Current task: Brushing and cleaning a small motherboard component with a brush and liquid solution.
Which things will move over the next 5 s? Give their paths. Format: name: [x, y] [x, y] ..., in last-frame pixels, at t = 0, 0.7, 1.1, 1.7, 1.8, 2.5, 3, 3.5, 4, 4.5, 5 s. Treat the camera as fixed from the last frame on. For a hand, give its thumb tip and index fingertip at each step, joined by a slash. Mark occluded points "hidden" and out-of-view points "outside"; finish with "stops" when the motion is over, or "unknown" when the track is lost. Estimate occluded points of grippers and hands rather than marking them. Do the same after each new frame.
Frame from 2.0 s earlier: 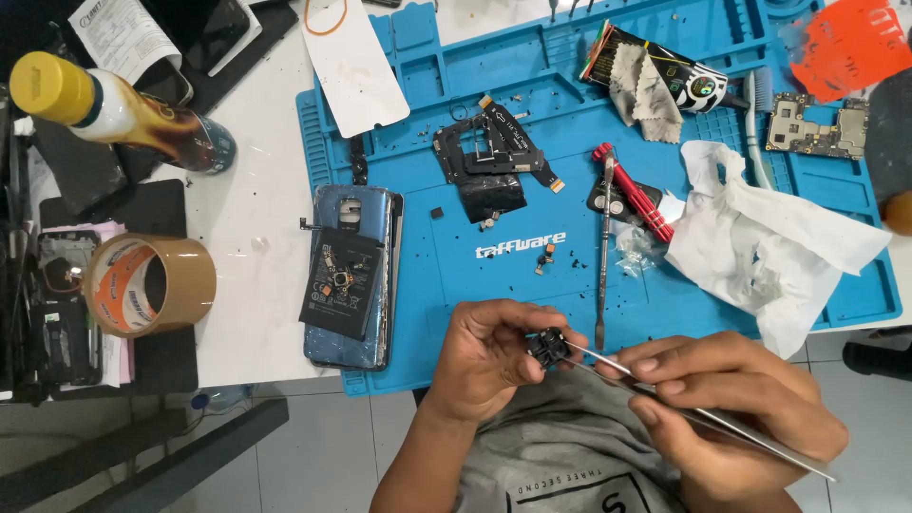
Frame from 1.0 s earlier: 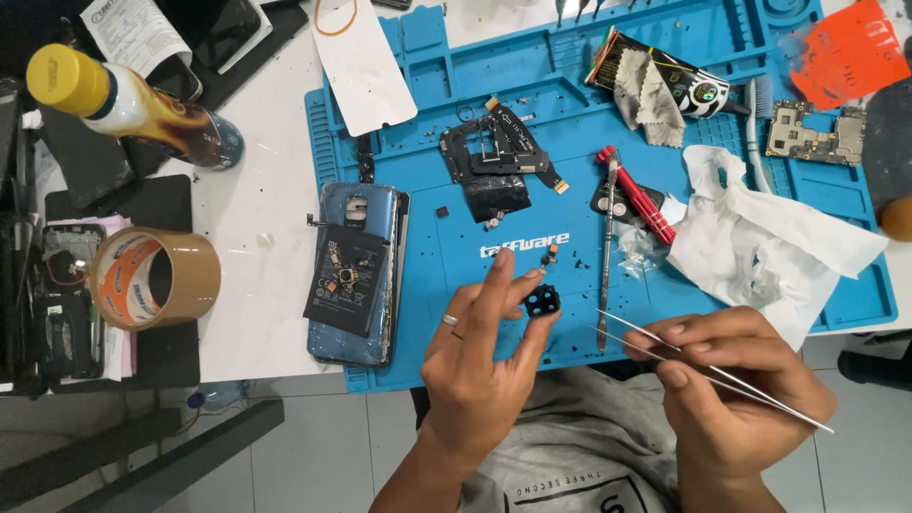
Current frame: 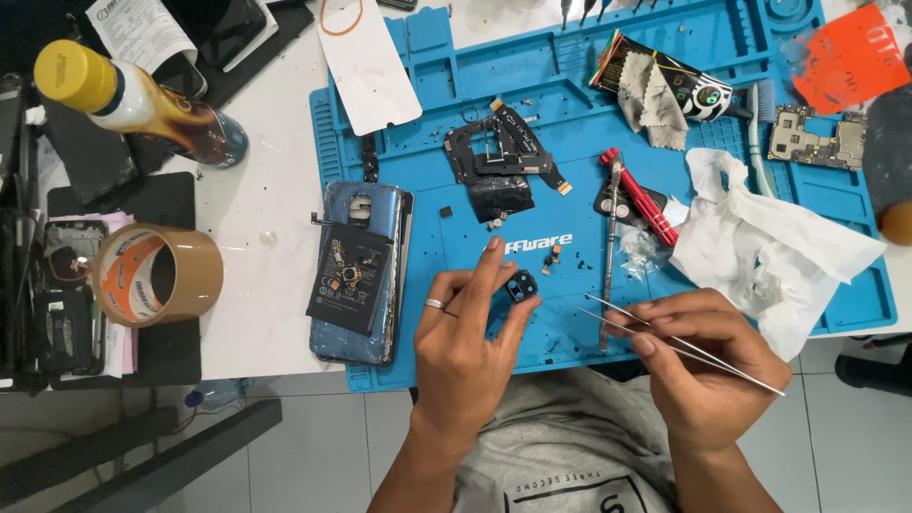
small black camera lens cover: [520, 285] [519, 280] [534, 280] [537, 278] [538, 285] [507, 268] [556, 322] [587, 329] [577, 346] [553, 345] [532, 315]
metal tweezers: [684, 348] [679, 349] [679, 350] [673, 355] [672, 354] [670, 354] [720, 343] [662, 336] [635, 350] [651, 356] [698, 344]
left hand: [542, 299]/[497, 248] [534, 289]/[500, 243] [546, 286]/[516, 240] [543, 286]/[537, 256] [547, 299]/[536, 262] [488, 282]/[514, 247] [566, 351]/[495, 318] [589, 357]/[551, 313] [579, 373]/[578, 317] [561, 370]/[549, 325] [550, 317]/[535, 296]
right hand: [635, 332]/[655, 317] [629, 332]/[652, 319] [628, 332]/[646, 321] [622, 334]/[639, 323] [621, 335]/[639, 324] [618, 332]/[639, 323] [739, 346]/[706, 325] [609, 335]/[619, 315] [599, 350]/[603, 335] [624, 347]/[608, 336] [674, 332]/[667, 318]

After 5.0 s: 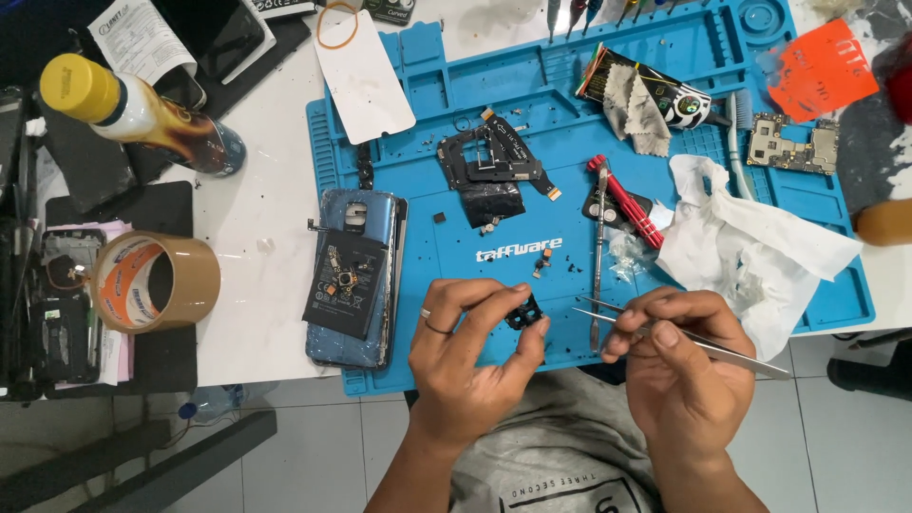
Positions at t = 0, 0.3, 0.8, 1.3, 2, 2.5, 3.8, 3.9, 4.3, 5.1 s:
small black camera lens cover: [523, 312] [525, 306] [565, 340] [496, 309] [488, 282] [459, 285] [349, 269] stops
metal tweezers: [684, 339] [695, 339] [643, 340] [696, 334] [716, 327] [732, 321] [708, 340] stops
left hand: [541, 315]/[526, 294] [544, 318]/[524, 286] [568, 352]/[556, 323] [483, 319]/[510, 297] [475, 288]/[496, 259] [464, 292]/[477, 272] [377, 287]/[343, 266] [398, 287]/[359, 266] [486, 207]/[477, 164] [489, 219]/[493, 204]
right hand: [660, 328]/[654, 315] [672, 327]/[666, 312] [575, 338]/[576, 328] [672, 322]/[644, 330] [699, 312]/[676, 323] [711, 303]/[687, 312] [676, 320]/[661, 317] stops

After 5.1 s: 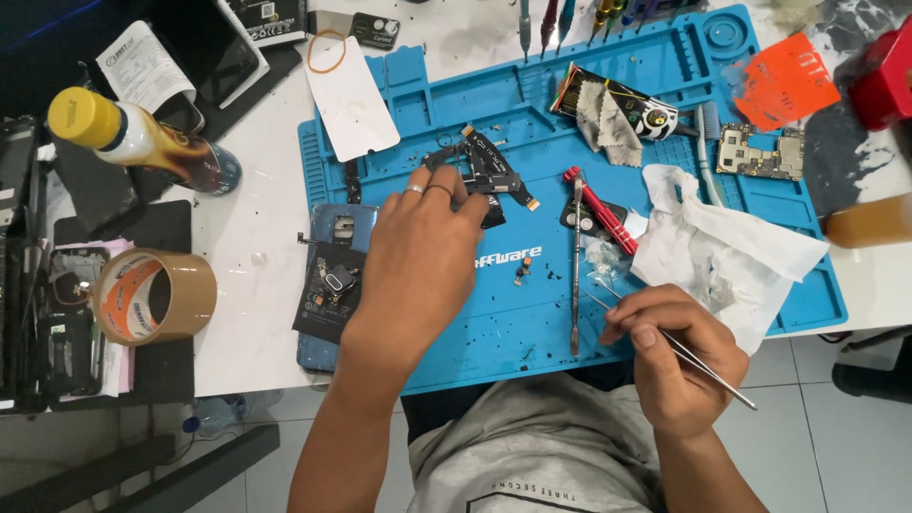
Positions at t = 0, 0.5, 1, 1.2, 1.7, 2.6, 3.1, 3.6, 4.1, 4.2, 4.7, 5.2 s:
metal tweezers: [675, 346] [673, 345] [674, 343] [677, 336] [712, 283] [707, 236] [693, 237] [791, 178] stops
pale blue toothbrush: [705, 155] [705, 155] [705, 155] [705, 155] [705, 155] [705, 155] [706, 147] [761, 102] [794, 82] [847, 100] hidden hidden
needle-tip bottle of amber liquid: [872, 224] [872, 224] [872, 224] [872, 224] [872, 224] [872, 224] [872, 224] [872, 224] [872, 224] [872, 224] [908, 217] [802, 310]
crumpled white tissue: [724, 259] [724, 259] [724, 259] [724, 259] [724, 259] [724, 259] [724, 259] [703, 235] [700, 252] stops
tiny black camera component: [527, 262] [527, 262] [527, 262] [527, 262] hidden hidden hidden hidden [480, 311] [479, 312] [457, 300] [439, 314]
left hand: [469, 231]/[473, 217] [474, 245]/[463, 235] [441, 257]/[435, 246] [498, 282]/[498, 266] [498, 266]/[504, 276] [482, 324]/[480, 323] [437, 308]/[477, 290] [443, 310]/[483, 282] [471, 315]/[471, 308] [474, 314]/[471, 308] [456, 309]/[455, 296] [431, 320]/[433, 310]
right hand: [640, 325]/[627, 324] [639, 325]/[625, 324] [642, 323]/[629, 322] [645, 320]/[632, 319] [668, 262]/[674, 253] [697, 190]/[735, 174] [709, 183]/[721, 179] [761, 143]/[763, 107] outside/[863, 43] outside/[885, 51] [860, 240]/outside [762, 350]/[793, 256]

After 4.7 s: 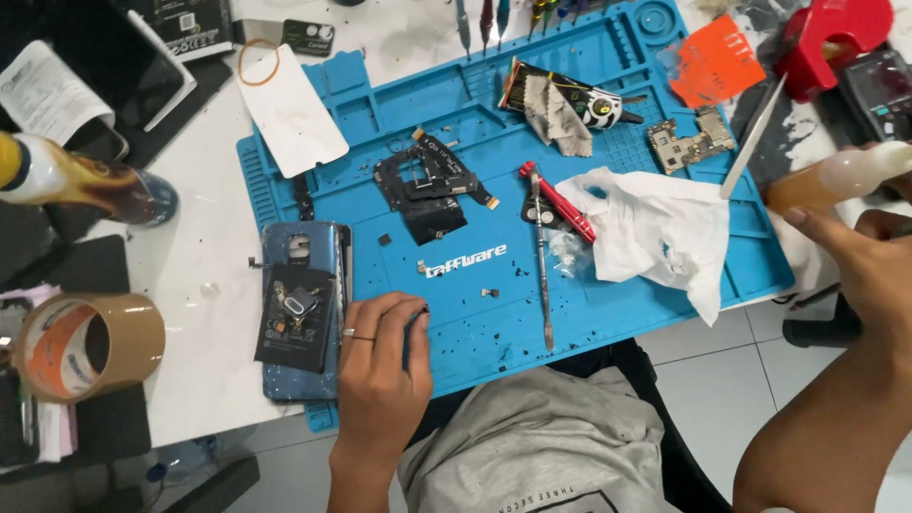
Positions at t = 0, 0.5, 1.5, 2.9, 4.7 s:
pale blue toothbrush: hidden hidden [600, 374] [567, 384] [744, 363]
needle-tip bottle of amber liquid: [834, 180] [749, 278] [574, 354] [552, 368] hidden
tiny black camera component: [425, 308] [403, 325] [436, 300] [443, 303] [444, 301]
left hand: [425, 317]/[422, 305] [399, 333]/[400, 322] [424, 307]/[430, 297] [441, 309]/[437, 289] [448, 306]/[436, 289]
right hand: [795, 205]/[857, 155] [722, 320]/[740, 226] [572, 391]/[578, 337] [550, 405]/[548, 343] [722, 354]/[757, 280]

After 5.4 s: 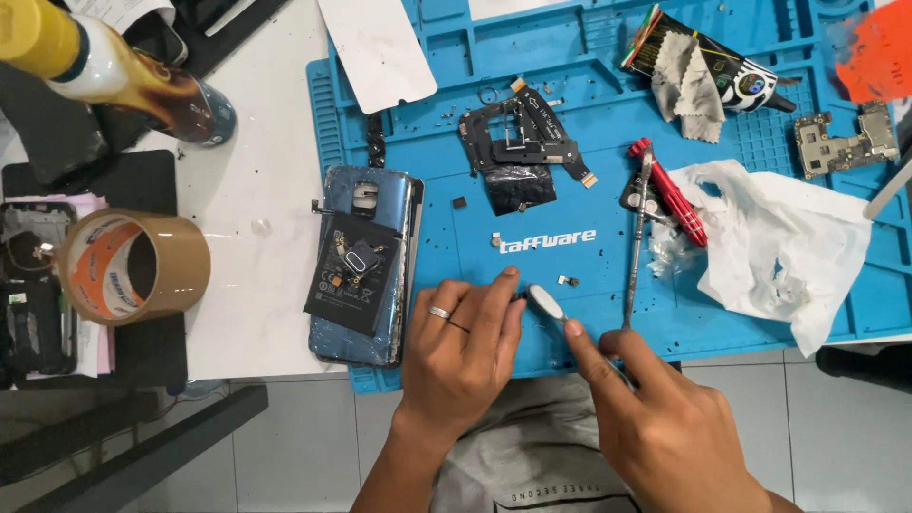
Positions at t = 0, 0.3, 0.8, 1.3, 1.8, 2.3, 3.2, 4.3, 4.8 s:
pale blue toothbrush: [581, 336] [571, 337] [573, 331] [580, 343] [585, 325] [566, 328] [565, 331] [562, 321] [544, 311]
right hand: [612, 373]/[567, 325] [606, 374]/[561, 324] [604, 365]/[566, 317] [617, 378]/[569, 332] [613, 362]/[570, 320] [609, 366]/[559, 321] [608, 371]/[555, 322] [602, 362]/[551, 314] [586, 357]/[540, 306]

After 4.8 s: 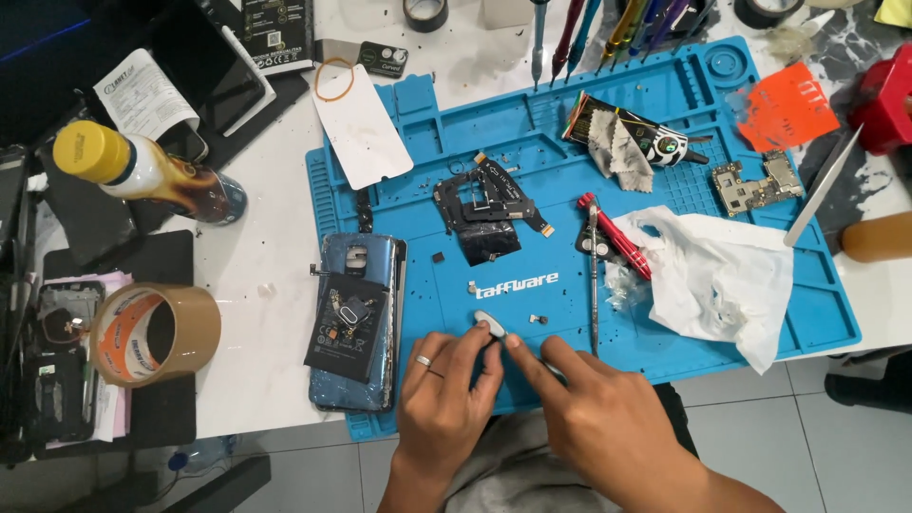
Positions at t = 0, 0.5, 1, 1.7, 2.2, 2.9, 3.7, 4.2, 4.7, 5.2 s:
pale blue toothbrush: [520, 348] [519, 348] [528, 352] [554, 364] [535, 354] [555, 372] [526, 350] [540, 358] [547, 365] [569, 367]
right hand: [562, 389]/[515, 343] [565, 395]/[512, 343] [576, 389]/[519, 346] [592, 394]/[539, 355] [580, 388]/[521, 348] [593, 402]/[540, 360] [571, 383]/[516, 342] [583, 394]/[528, 351] [588, 401]/[536, 357] [598, 397]/[553, 355]

